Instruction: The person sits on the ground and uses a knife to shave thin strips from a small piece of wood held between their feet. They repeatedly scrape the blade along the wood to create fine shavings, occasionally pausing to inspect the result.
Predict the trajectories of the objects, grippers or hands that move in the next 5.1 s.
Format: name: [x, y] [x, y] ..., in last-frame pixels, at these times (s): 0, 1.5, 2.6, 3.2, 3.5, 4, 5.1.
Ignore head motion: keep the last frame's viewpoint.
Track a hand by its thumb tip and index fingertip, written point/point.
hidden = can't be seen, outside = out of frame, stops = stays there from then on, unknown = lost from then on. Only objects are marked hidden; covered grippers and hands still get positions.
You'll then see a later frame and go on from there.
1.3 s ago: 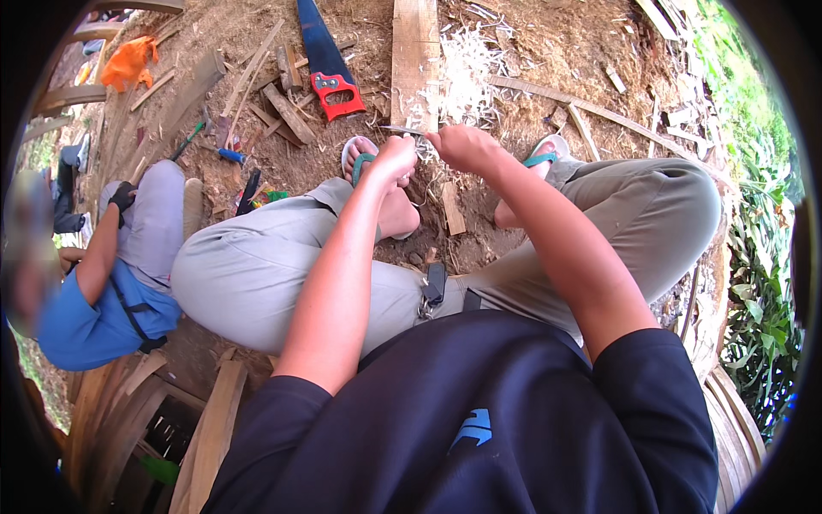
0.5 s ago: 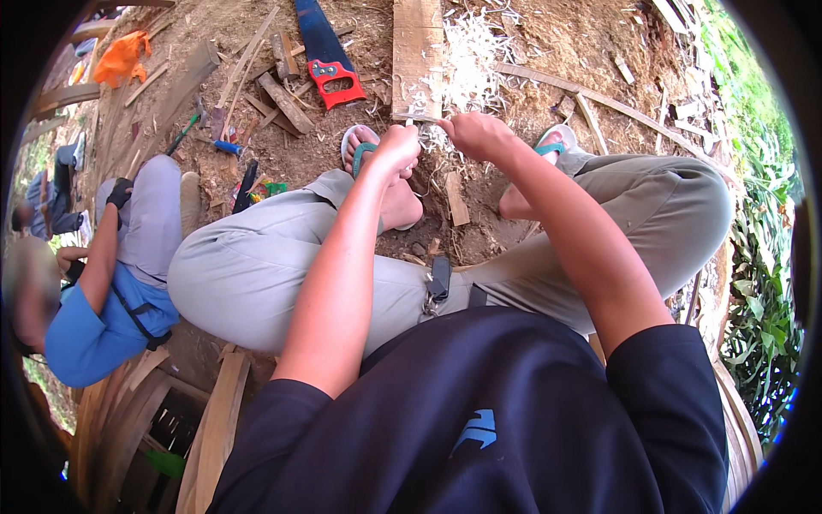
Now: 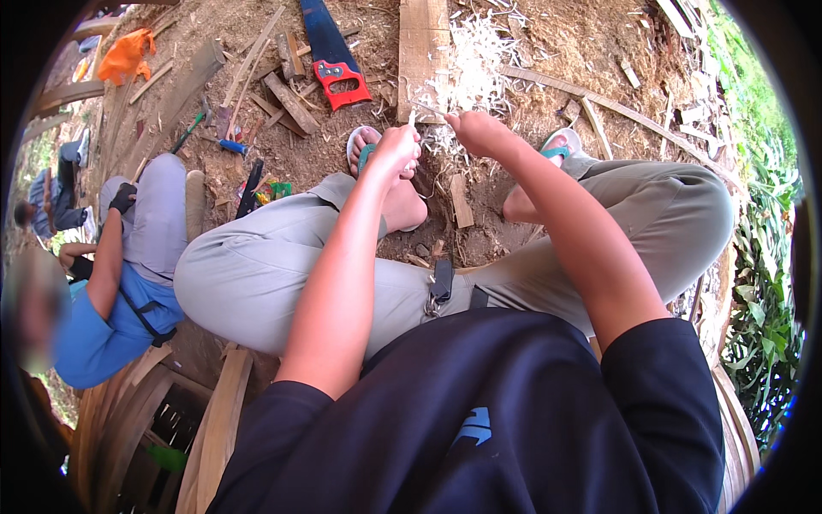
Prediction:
curved knife: [443, 116] outside [461, 97] [436, 123] stops
thin pale wooden stick: [410, 131] [466, 83] [422, 131] [411, 142] stops
left hand: [414, 133]/[418, 140] [420, 72]/[482, 101] [426, 135]/[430, 143] [412, 143]/[421, 156] [414, 143]/[422, 155] [416, 146]/[421, 162] [416, 144]/[418, 148]
right hand: [445, 117]/[464, 130] [496, 30]/[529, 32] [470, 99]/[497, 117] [443, 127]/[468, 141] [444, 123]/[467, 138] [444, 123]/[467, 137] [439, 122]/[459, 135]

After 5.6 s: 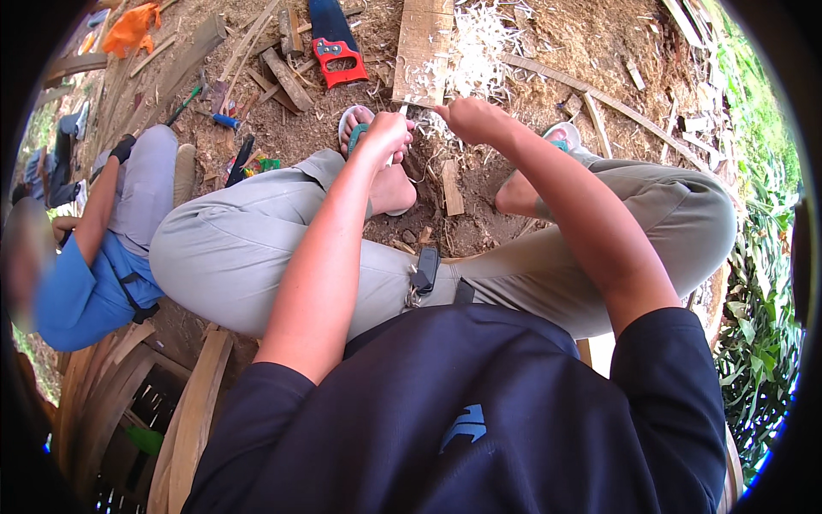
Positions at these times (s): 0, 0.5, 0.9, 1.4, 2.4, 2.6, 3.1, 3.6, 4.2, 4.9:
right hand: [435, 105]/[461, 127] [435, 105]/[457, 122] [440, 113]/[464, 129] [437, 126]/[458, 135] [435, 107]/[455, 121] [433, 111]/[455, 126] [428, 115]/[448, 135] [433, 126]/[442, 129] [436, 112]/[447, 117] [440, 108]/[457, 126]

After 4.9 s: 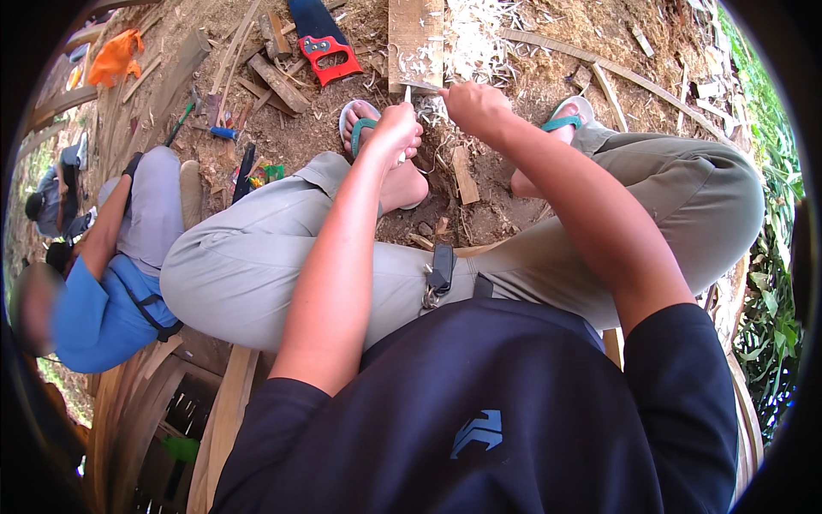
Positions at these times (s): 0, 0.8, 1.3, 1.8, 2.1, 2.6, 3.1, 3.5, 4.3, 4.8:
curved knife: [434, 87] [413, 93] [418, 99] [418, 88] [433, 76] outside outside outside outside outside
thin pale wooden stick: [405, 116] [402, 123] [402, 120] [399, 120] [396, 117] [442, 76] [460, 41] stops
left hand: [412, 113]/[416, 118] [407, 117]/[412, 121] [408, 113]/[413, 117] [406, 111]/[410, 117] [401, 108]/[405, 115] [432, 58]/[436, 96] [446, 63]/[449, 92] [437, 64]/[449, 88] [431, 62]/[451, 89] [453, 62]/[465, 84]
right hand: [438, 93]/[459, 110] [425, 105]/[446, 119] [428, 102]/[453, 117] [424, 95]/[446, 108] [433, 77]/[457, 93] [476, 6]/[493, 28] outside/[492, 1] outside outside outside/[488, 10]

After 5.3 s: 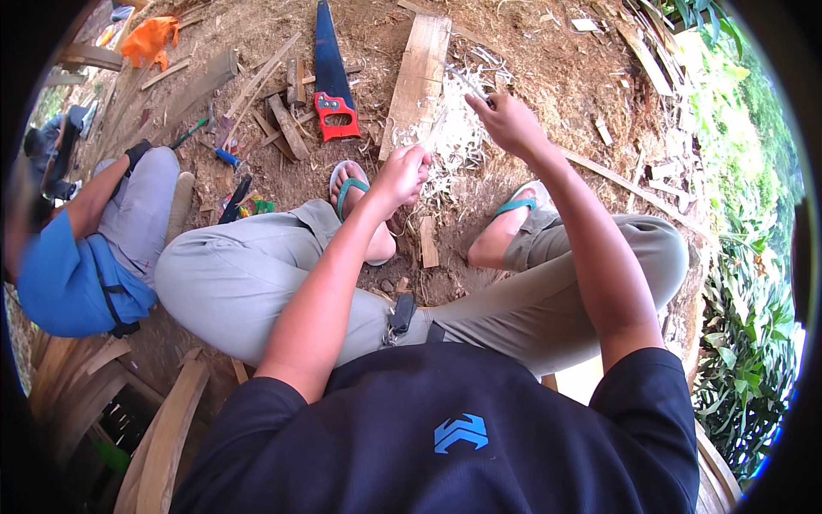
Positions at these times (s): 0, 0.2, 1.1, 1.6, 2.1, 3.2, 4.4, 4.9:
curved knife: [473, 87] [445, 134] [421, 157] [418, 157] [427, 152] [424, 153] [430, 138] [465, 118]
thin pale wooden stick: [430, 139] [404, 153] [398, 172] [398, 173] [399, 171] [399, 171] [329, 106] [346, 107]
left hand: [423, 148]/[428, 162] [404, 160]/[408, 168] [404, 178]/[405, 184] [403, 175]/[409, 185] [405, 179]/[406, 183] [398, 174]/[404, 183] [330, 113]/[346, 119] [350, 117]/[364, 119]
right hand: [474, 101]/[490, 120] [458, 137]/[473, 154] [438, 178]/[446, 179] [429, 164]/[445, 179] [436, 157]/[452, 174] [432, 162]/[446, 177] [435, 153]/[443, 165] [460, 136]/[470, 141]

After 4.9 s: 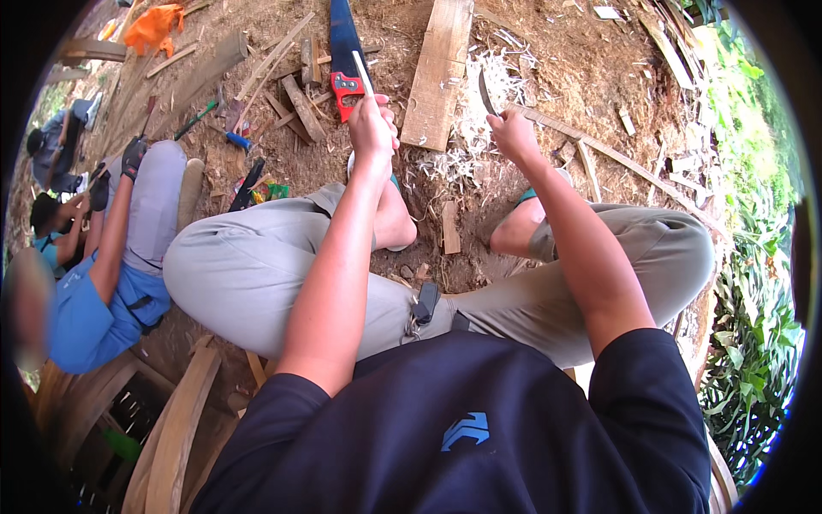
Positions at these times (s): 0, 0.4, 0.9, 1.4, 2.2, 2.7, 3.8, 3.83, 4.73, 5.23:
curved knife: [488, 102] [484, 113] [533, 42] [524, 38] [468, 101] [449, 145] [440, 154] [439, 152] [446, 162] [451, 142]
thin pale wooden stick: [367, 87] [389, 85] [439, 97] [466, 111] [433, 125] [425, 139] [425, 148] [423, 146] [433, 161] [434, 162]
left hand: [371, 97]/[386, 100] [387, 101]/[407, 98] [431, 109]/[440, 124] [455, 120]/[463, 142] [428, 137]/[434, 158] [425, 151]/[428, 159] [423, 156]/[431, 170] [422, 154]/[430, 169] [440, 169]/[440, 176] [439, 175]/[441, 183]
right hand: [484, 119]/[493, 125] [493, 126]/[502, 129] [512, 74]/[524, 82] [486, 68]/[511, 72] [480, 107]/[497, 122] [463, 150]/[482, 163] [455, 163]/[472, 169] [454, 163]/[471, 167] [475, 184]/[477, 183] [469, 160]/[472, 158]

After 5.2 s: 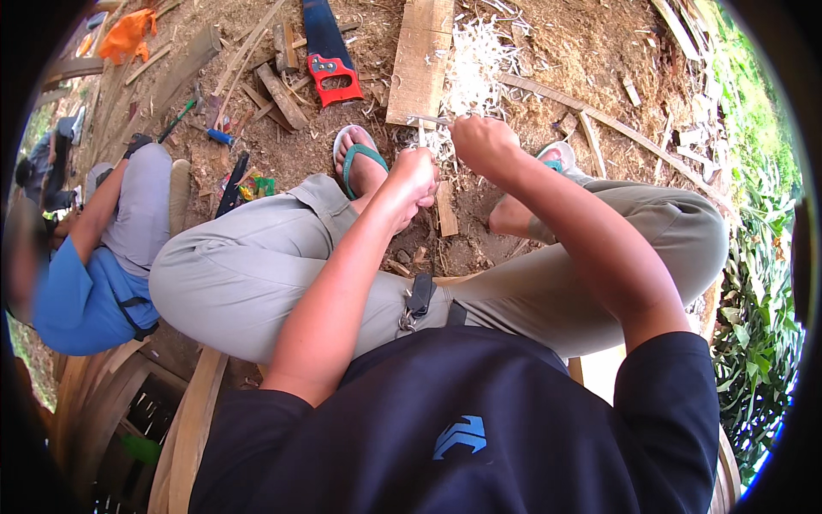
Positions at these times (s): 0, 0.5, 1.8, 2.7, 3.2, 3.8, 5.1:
curved knife: [441, 121] [451, 155] [453, 162] [445, 152] [432, 145] [435, 140] [446, 149]
right hand: [461, 139]/[465, 137] [477, 175]/[486, 173] [480, 189]/[483, 181] [463, 168]/[479, 174] [447, 158]/[465, 159] [454, 155]/[465, 161] [467, 163]/[481, 165]

